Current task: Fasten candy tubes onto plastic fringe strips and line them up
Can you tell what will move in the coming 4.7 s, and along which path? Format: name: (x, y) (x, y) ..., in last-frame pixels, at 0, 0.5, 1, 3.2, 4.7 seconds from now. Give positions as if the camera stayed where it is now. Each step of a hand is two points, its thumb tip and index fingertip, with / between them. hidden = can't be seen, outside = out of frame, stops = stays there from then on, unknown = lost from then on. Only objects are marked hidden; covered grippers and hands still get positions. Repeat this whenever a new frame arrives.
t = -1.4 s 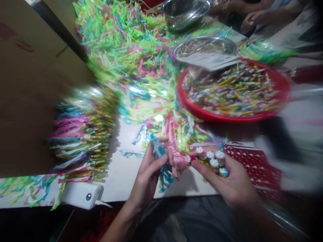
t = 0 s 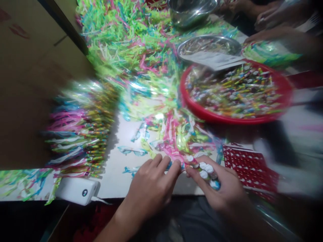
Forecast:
bunch of candy tubes: (205, 171) (204, 173) (196, 180) (184, 173) (183, 176)
blue plastic toy glasses strip: (167, 168) (179, 165) (177, 167) hidden hidden
blue plastic toy glasses strip: (133, 151) (133, 151) (133, 151) (133, 151) (141, 151)
left hand: (174, 172)/(180, 162) (170, 173)/(183, 153) (169, 174)/(180, 159) (129, 147)/(131, 136) (144, 153)/(143, 143)
right hand: (190, 167)/(188, 165) (197, 168)/(190, 154) (205, 180)/(185, 161) (174, 172)/(170, 177) (171, 174)/(168, 178)

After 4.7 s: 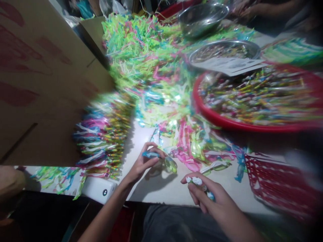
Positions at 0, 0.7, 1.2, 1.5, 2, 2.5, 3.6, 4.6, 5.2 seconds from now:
blue plastic toy glasses strip: (155, 156) (161, 153) (161, 154) (161, 154) (151, 142) (155, 154) (150, 145) (154, 145) (142, 132)
green plastic toy glasses strip: (171, 164) (171, 164) (169, 166) (158, 154) (150, 141) (156, 156) (155, 142) hidden hidden
blue plastic toy glasses strip: (155, 136) (155, 136) (155, 136) (155, 136) (155, 136) (155, 134) (151, 142) hidden (141, 129)
left hand: (159, 158)/(157, 149) (160, 155)/(159, 147) (160, 162)/(166, 159) (156, 157)/(159, 155) (147, 145)/(148, 144) (150, 145)/(157, 147) (143, 135)/(155, 135) (148, 142)/(151, 138) (148, 121)/(147, 131)

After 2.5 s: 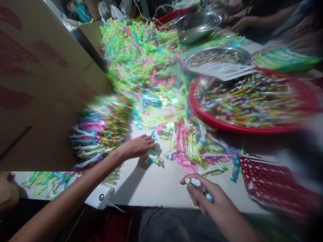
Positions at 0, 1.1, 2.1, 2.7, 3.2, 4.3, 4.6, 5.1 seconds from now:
bunch of candy tubes: (198, 186) (200, 186) (200, 185) (198, 186) (202, 186) (198, 180) (235, 175) (209, 179)
blue plastic toy glasses strip: (153, 156) (148, 147) (152, 147) (140, 134) (142, 126) (162, 169) (188, 175) (173, 189)
green plastic toy glasses strip: (154, 158) (153, 145) hidden hidden hidden (154, 150) (143, 159) (177, 174)
blue plastic toy glasses strip: (153, 136) (149, 145) hidden (139, 132) (140, 119) (154, 167) (146, 169) (165, 199)
blue plastic toy glasses strip: hidden hidden hidden (136, 116) (139, 112) (150, 164) (140, 161) (168, 195)
left hand: (148, 147)/(155, 149) (141, 137)/(153, 137) (146, 145)/(149, 140) (146, 123)/(145, 134) (145, 121)/(143, 124) (175, 164)/(174, 161) (153, 156)/(166, 157) (183, 191)/(191, 184)
right hand: (186, 182)/(182, 185) (186, 180)/(182, 184) (188, 180)/(183, 182) (186, 182)/(182, 184) (189, 183)/(184, 184) (182, 176)/(182, 172) (214, 178)/(212, 173) (203, 180)/(184, 162)

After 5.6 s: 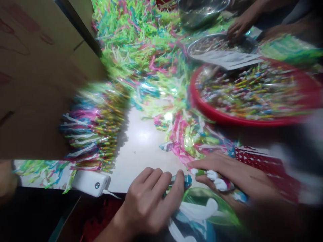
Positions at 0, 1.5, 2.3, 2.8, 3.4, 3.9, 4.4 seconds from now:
bunch of candy tubes: (217, 182) (210, 200) hidden hidden (202, 167) (218, 168) (216, 171)
blue plastic toy glasses strip: (182, 180) (184, 192) (138, 167) (78, 114) hidden hidden hidden
green plastic toy glasses strip: (202, 203) (206, 219) (148, 156) (138, 143) (123, 126) (179, 166) (183, 169)
blue plastic toy glasses strip: (189, 225) (181, 231) (139, 173) (128, 162) (112, 148) (157, 180) (166, 193)
blue plastic toy glasses strip: hidden hidden hidden hidden (101, 140) (156, 183) (164, 199)
left hand: (176, 187)/(183, 174) (179, 198)/(181, 192) (134, 150)/(141, 144) (70, 116)/(79, 114) (128, 138)/(136, 151) (169, 178)/(179, 171) (164, 179)/(176, 166)
right hand: (204, 176)/(187, 169) (198, 183)/(185, 176) unknown

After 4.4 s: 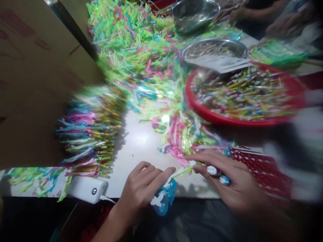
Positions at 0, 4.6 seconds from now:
bunch of candy tubes: (213, 171) (196, 176)
green plastic toy glasses strip: (181, 171) (81, 108)
blue plastic toy glasses strip: (165, 196) (75, 100)
blue plastic toy glasses strip: (163, 202) (74, 98)
left hand: (162, 182)/(174, 168) (89, 96)/(92, 100)
right hand: (195, 166)/(187, 161) (183, 170)/(179, 158)

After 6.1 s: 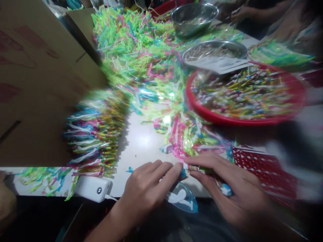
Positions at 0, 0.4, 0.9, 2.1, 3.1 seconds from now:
bunch of candy tubes: (216, 179) (210, 186) (211, 169) (190, 165) (190, 173)
blue plastic toy glasses strip: (178, 190) (177, 185) (167, 170) (179, 186) (191, 191)
blue plastic toy glasses strip: (183, 200) (180, 193) (164, 173) (154, 146) (154, 146)
left hand: (175, 177)/(181, 166) (172, 178)/(180, 167) (165, 176)/(176, 151) (174, 172)/(187, 165) (179, 174)/(187, 173)
right hand: (196, 172)/(185, 164) (194, 177)/(182, 172) (190, 165)/(186, 160) (202, 168)/(195, 162) (200, 173)/(187, 164)

